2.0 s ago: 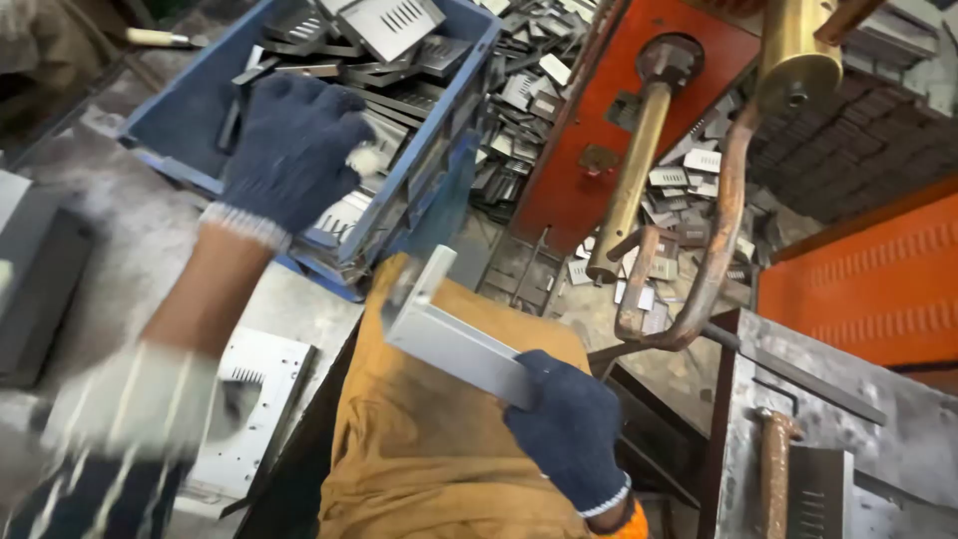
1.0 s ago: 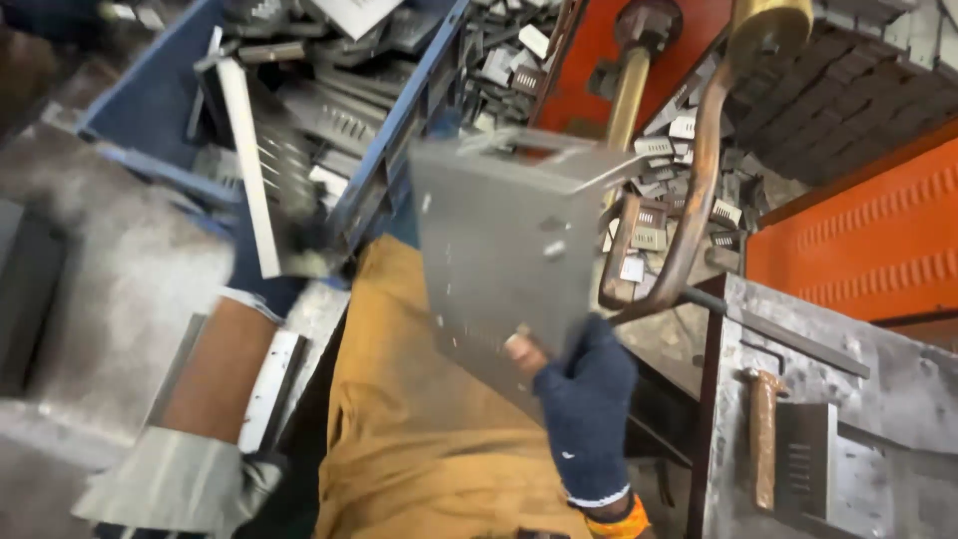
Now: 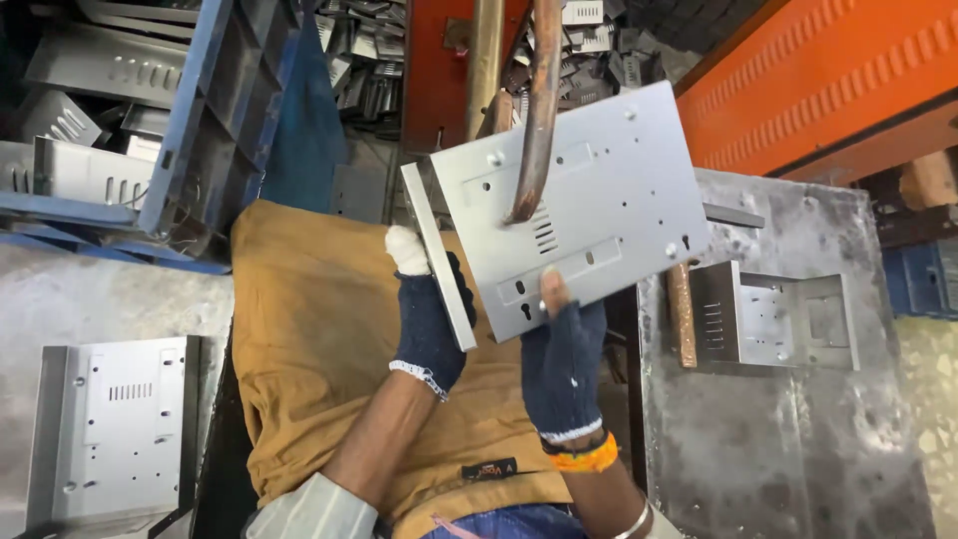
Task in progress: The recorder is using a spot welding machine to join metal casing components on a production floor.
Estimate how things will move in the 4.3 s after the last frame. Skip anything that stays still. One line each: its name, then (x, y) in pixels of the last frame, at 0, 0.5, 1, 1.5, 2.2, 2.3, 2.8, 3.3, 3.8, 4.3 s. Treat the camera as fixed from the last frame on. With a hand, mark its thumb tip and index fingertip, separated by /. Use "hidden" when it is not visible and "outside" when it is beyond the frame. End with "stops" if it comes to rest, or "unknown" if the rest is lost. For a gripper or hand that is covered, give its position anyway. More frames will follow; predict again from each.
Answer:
folded sheet-metal casing: (569, 207) (565, 206) (568, 193) (576, 128) (586, 108) (585, 109) (589, 123) (574, 139) (585, 126) (581, 121)
small vented metal end panel: (439, 255) (453, 254) (453, 237) (462, 172) (470, 147) (470, 149) (466, 169) (525, 258) (545, 243) (546, 242)
left hand: (400, 243)/(445, 272) (419, 218)/(459, 225) (484, 290)/(432, 215) (515, 283)/(434, 150) (511, 242)/(447, 111) (514, 248)/(446, 113) (431, 172)/(444, 120) (453, 211)/(468, 161) (478, 200)/(484, 176) (467, 204)/(478, 182)
right hand: (555, 279)/(560, 246) (553, 275)/(557, 243) (564, 268)/(567, 228) (574, 207)/(576, 179) (569, 178)/(565, 173) (570, 181)/(576, 162) (578, 195)/(582, 163) (624, 190)/(605, 167) (608, 172)/(615, 137) (599, 173)/(619, 130)

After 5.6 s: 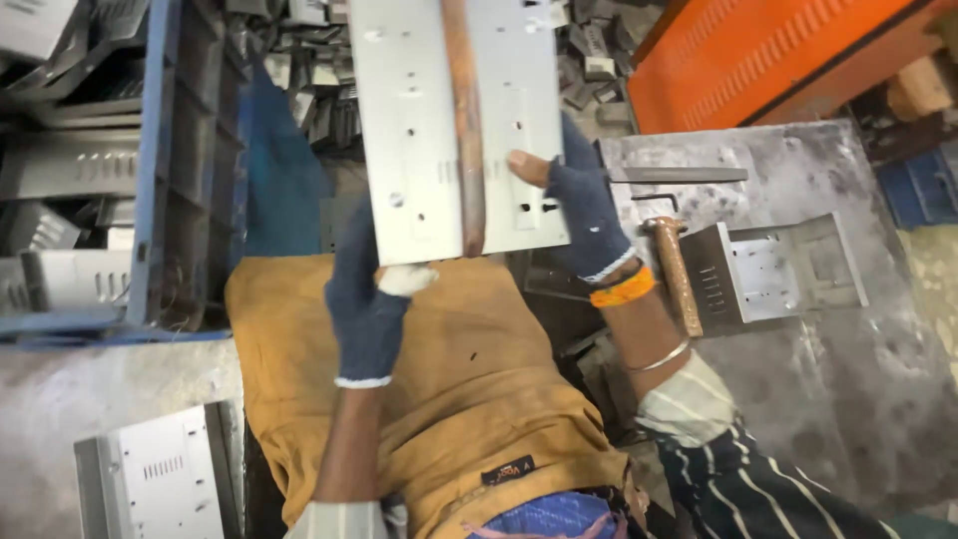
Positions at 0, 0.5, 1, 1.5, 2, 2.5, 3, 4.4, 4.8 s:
folded sheet-metal casing: (461, 112) (436, 100) (520, 100) (504, 154) (556, 193) (578, 191) (567, 179) (332, 191) (343, 191)
small vented metal end panel: hidden hidden hidden (466, 261) (442, 213) (446, 216) (440, 200) (499, 205) (502, 211)
left hand: (430, 268)/(371, 200) (402, 261)/(366, 200) (503, 259)/(448, 199) (420, 250)/(375, 223) (462, 254)/(419, 166) (466, 264)/(430, 166) (459, 225)/(424, 158) (424, 196)/(390, 188) (433, 197)/(403, 187)
right hand: (516, 159)/(518, 106) (526, 154)/(522, 99) (589, 130)/(573, 90) (538, 230)/(554, 178) (503, 178)/(528, 205) (503, 183)/(535, 212) (497, 186)/(521, 201) (470, 256)/(495, 161) (474, 258)/(497, 178)

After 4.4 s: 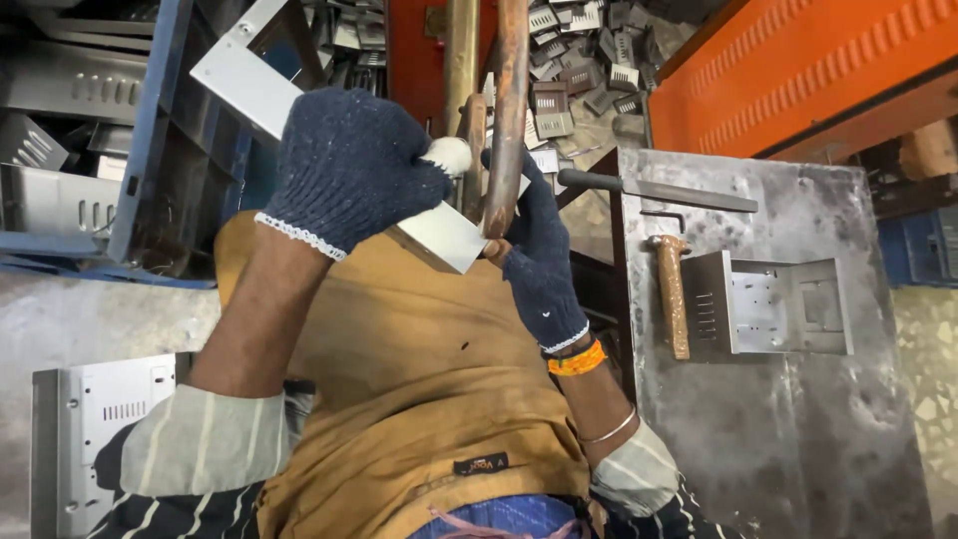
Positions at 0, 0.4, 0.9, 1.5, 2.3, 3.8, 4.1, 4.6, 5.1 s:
folded sheet-metal casing: (344, 157) (355, 158) (383, 143) (532, 349) (788, 303) stops
small vented metal end panel: (513, 195) (515, 199) (530, 195) (713, 341) (840, 390) stops
folded sheet-metal casing: (105, 434) (105, 434) (105, 434) (105, 434) (105, 434) (367, 249) (371, 252) (328, 254) (761, 194)
small vented metal end panel: (72, 81) (72, 81) (72, 81) (72, 81) (72, 81) (72, 81) (56, 124) outside (294, 324)
left hand: (441, 176)/(407, 163) (449, 179)/(420, 164) (464, 163)/(438, 150) (658, 360)/(632, 352) (486, 296)/(481, 279) (147, 185)/(125, 94) (151, 184)/(144, 168) (82, 214)/(68, 181) (317, 276)/(363, 266)
right hand: (481, 245)/(519, 149) (484, 247)/(518, 167) (531, 199)/(539, 142) (700, 265)/(663, 295) (678, 274)/(685, 284) (407, 322)/(446, 285) (406, 317)/(445, 298) (357, 321)/(414, 323) (785, 281)/(778, 205)

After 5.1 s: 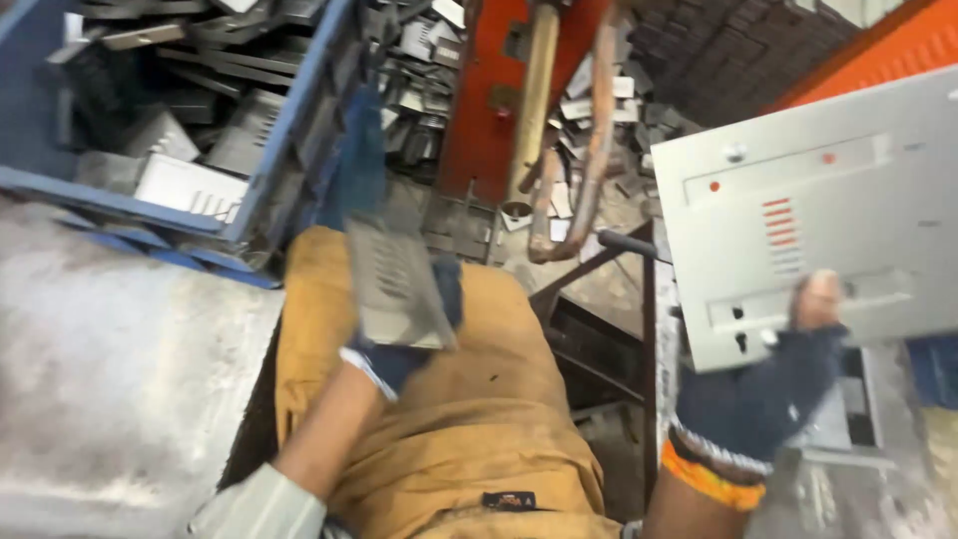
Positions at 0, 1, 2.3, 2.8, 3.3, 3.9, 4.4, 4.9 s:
folded sheet-metal casing: (816, 217) (636, 247) (647, 171) (647, 161) (657, 164) (662, 190) (622, 181) (596, 170)
small vented metal end panel: (398, 281) (514, 278) (526, 190) (526, 179) (533, 180) (541, 237) (548, 283) (541, 280)
left hand: (385, 268)/(423, 268) (480, 238)/(520, 253) (561, 309)/(502, 165) (562, 286)/(501, 151) (563, 288)/(510, 150) (487, 189)/(488, 145) (503, 199)/(510, 178) (481, 216)/(492, 191)
right hand: (837, 283)/(827, 233) (602, 317)/(617, 286) (616, 240)/(622, 218) (619, 218)/(624, 205) (617, 225)/(619, 222) (647, 257)/(660, 219) (647, 222)/(637, 195) (623, 198)/(604, 191)

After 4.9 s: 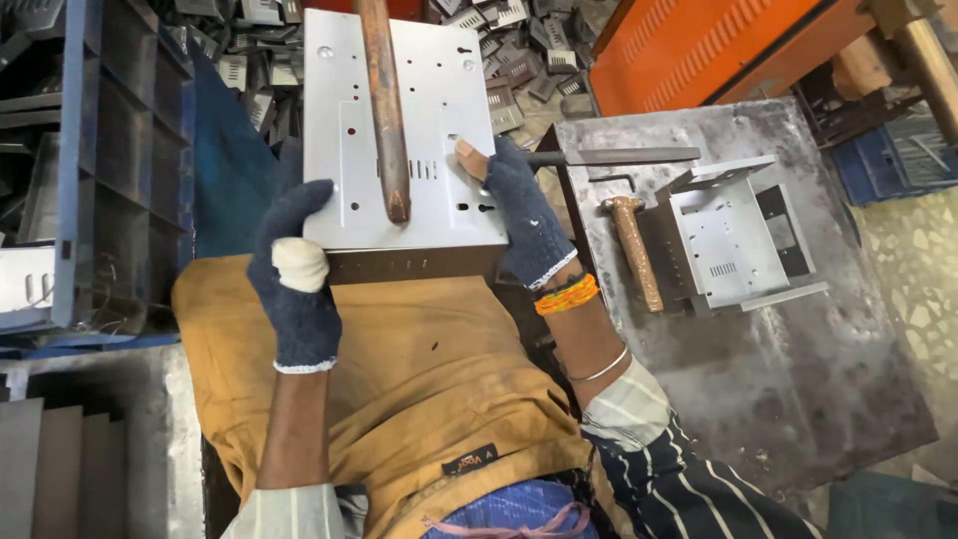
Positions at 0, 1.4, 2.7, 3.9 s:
folded sheet-metal casing: (401, 135) (456, 108) (456, 92) (407, 105)
small vented metal end panel: (412, 265) (454, 240) (476, 231) hidden
left hand: (305, 225)/(323, 187) (375, 231)/(383, 192) (389, 233)/(389, 205) (354, 260)/(326, 210)
right hand: (467, 149)/(455, 144) (516, 141)/(505, 111) (522, 133)/(508, 89) (480, 145)/(470, 102)

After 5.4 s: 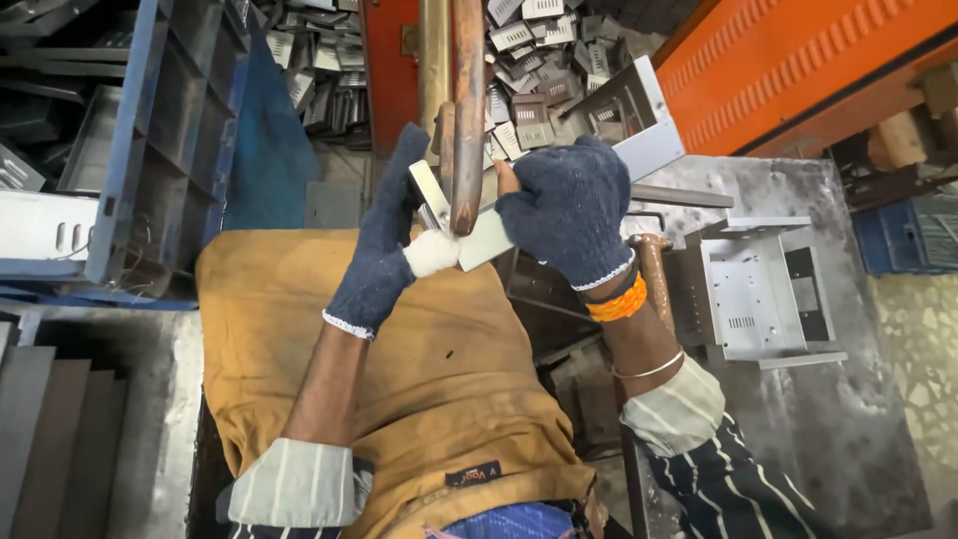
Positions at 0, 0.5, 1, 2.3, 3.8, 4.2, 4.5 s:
folded sheet-metal casing: (569, 187) (577, 188) (567, 171) (334, 191) (386, 156) (348, 277) (445, 329)
small vented metal end panel: (431, 198) (432, 197) (429, 186) (489, 208) (517, 211) (482, 275) (563, 300)
left hand: (460, 234)/(410, 139) (454, 222)/(426, 142) (441, 182)/(421, 135) (428, 199)/(399, 193) (465, 192)/(434, 176) (442, 270)/(408, 272) (527, 312)/(503, 316)
right hand: (497, 165)/(530, 199) (499, 174)/(530, 206) (502, 175)/(522, 187) (473, 264)/(505, 167) (517, 209)/(514, 162) (482, 304)/(504, 218) (588, 267)/(538, 247)

